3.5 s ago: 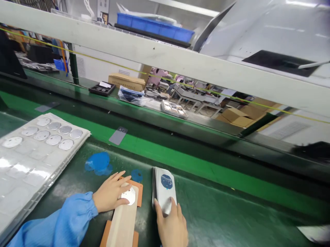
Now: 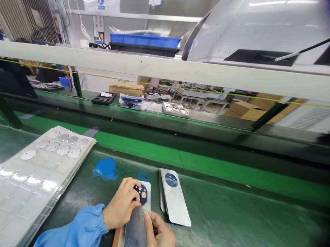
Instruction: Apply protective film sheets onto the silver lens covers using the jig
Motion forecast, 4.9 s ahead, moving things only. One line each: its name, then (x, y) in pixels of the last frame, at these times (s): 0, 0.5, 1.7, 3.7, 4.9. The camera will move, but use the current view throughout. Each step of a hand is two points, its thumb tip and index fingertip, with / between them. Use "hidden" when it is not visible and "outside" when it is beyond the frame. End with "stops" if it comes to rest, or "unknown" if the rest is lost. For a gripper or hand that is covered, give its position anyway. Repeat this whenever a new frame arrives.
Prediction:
silver phone back panel: (138, 218) (134, 217) (142, 220) (153, 205) (126, 219)
left hand: (135, 199)/(138, 204) (131, 191)/(131, 193) (138, 205)/(144, 203) (133, 183)/(134, 190) (146, 225)/(145, 201)

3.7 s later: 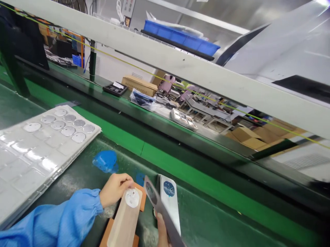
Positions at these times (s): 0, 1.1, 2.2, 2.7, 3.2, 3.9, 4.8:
silver phone back panel: (163, 213) (128, 218) (123, 152) stops
silver phone back panel: (171, 202) (171, 202) (171, 202) (171, 202) (171, 202) (171, 202) (169, 195)
round silver lens cover: (32, 127) (32, 127) (32, 127) (25, 135) (85, 165) (130, 194) (133, 193)
left hand: (135, 181)/(134, 188) (139, 224)/(140, 200) (41, 156)/(46, 154) (32, 131)/(28, 129) (83, 160)/(85, 160) (126, 198)/(133, 187) (131, 197)/(138, 191)
right hand: (156, 223)/(150, 206) (136, 242)/(129, 224) (144, 158)/(144, 154) unknown

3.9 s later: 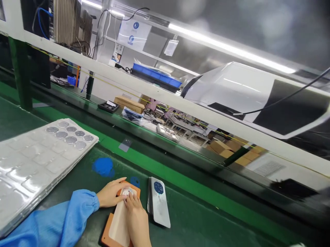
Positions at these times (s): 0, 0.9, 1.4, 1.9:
silver phone back panel: (160, 202) (161, 192) (144, 178) (140, 182)
left hand: (124, 197)/(130, 186) (128, 197)/(134, 191) (138, 175)/(135, 163) (140, 177)/(134, 158)
right hand: (130, 204)/(125, 193) (158, 199)/(167, 201) unknown

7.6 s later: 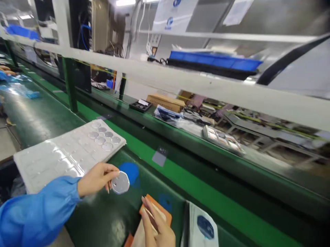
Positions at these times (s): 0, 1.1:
round silver lens cover: (120, 182) (157, 215)
left hand: (121, 172)/(120, 178) (157, 224)/(161, 214)
right hand: (142, 215)/(143, 200) (191, 239)/(205, 241)

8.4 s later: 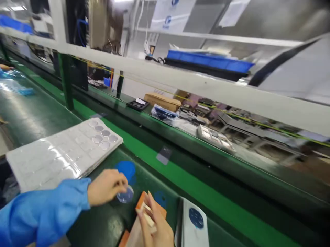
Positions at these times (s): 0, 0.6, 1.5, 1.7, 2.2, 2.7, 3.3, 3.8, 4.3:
silver phone back panel: (196, 228) (196, 228) (200, 234) (163, 218) (166, 232) (175, 243) (171, 240) (163, 232) (162, 233)
round silver lens cover: (125, 193) (150, 214) (151, 212) hidden hidden hidden hidden hidden hidden
left hand: (125, 188)/(125, 187) (147, 217)/(158, 207) (154, 218)/(165, 203) (169, 212)/(168, 196) (164, 218)/(164, 191) (164, 224)/(173, 227) (158, 218)/(161, 226) (157, 226)/(157, 217) (150, 216)/(155, 221)
right hand: (142, 217)/(146, 199) (151, 225)/(150, 215) (184, 241)/(208, 242) unknown

